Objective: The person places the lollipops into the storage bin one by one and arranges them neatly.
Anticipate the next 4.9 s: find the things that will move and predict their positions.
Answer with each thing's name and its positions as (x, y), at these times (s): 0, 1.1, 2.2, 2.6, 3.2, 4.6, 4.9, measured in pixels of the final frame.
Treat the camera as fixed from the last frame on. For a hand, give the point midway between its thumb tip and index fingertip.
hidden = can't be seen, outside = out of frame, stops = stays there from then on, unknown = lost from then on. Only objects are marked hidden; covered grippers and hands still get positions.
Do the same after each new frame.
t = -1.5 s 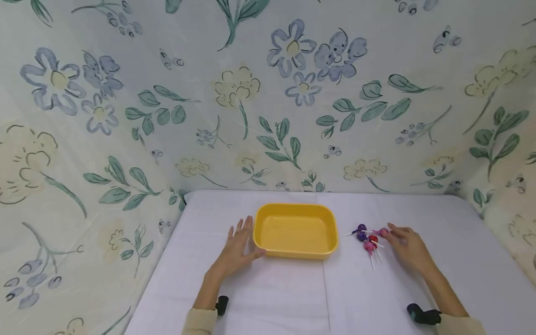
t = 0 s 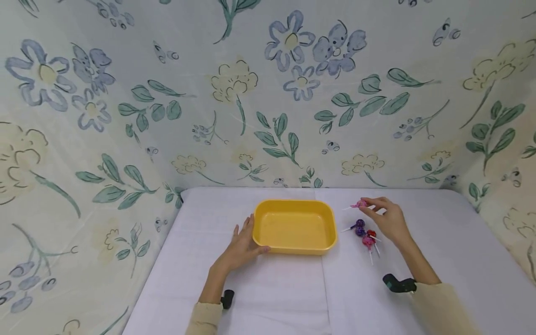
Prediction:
pink lollipop: (360, 205) (262, 226) stops
purple lollipop: (358, 224) (358, 224) (358, 224) (358, 224) (358, 224) (356, 221) (356, 211)
right hand: (367, 203) (265, 224) (275, 216) (335, 205) (374, 219) (363, 222) (363, 211)

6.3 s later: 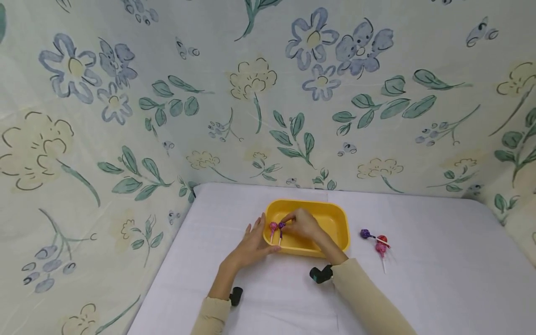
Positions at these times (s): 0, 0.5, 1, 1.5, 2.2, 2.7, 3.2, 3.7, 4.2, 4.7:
red lollipop: (384, 240) (384, 240) (384, 240) (384, 240) (384, 240) (383, 241) (385, 241) (368, 212) (310, 213) (291, 222)
right hand: (285, 227) (285, 228) (308, 216) (389, 217) (391, 240) (388, 243) (394, 241) (376, 211) (317, 211) (295, 221)

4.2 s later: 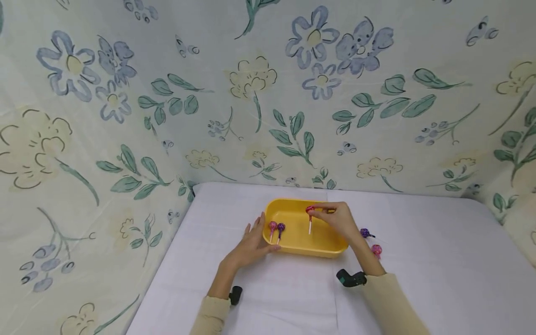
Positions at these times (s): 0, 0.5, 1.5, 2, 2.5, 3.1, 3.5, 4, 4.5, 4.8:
red lollipop: (310, 212) (291, 222) (289, 230) stops
pink lollipop: (377, 251) (377, 251) (377, 251) (377, 251) (377, 251) (377, 251) (377, 251) (379, 252) (379, 254) (383, 234)
right hand: (316, 210) (295, 220) (293, 227) (292, 228) (297, 224) (375, 217) (390, 236) (380, 249) (382, 251) (387, 232)

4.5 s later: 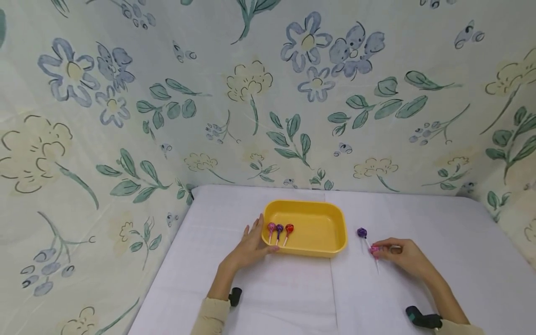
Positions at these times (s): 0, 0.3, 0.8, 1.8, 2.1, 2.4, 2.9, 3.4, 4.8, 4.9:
pink lollipop: (375, 252) (379, 233) (319, 215) (297, 229) stops
purple lollipop: (363, 234) (363, 234) (363, 234) (363, 234) (363, 234) (363, 234) (363, 234) (362, 235) (307, 226) (306, 227)
right hand: (379, 250) (384, 231) (325, 213) (301, 229) (301, 228) (304, 223) (368, 213) (369, 230) (312, 226) (310, 226)

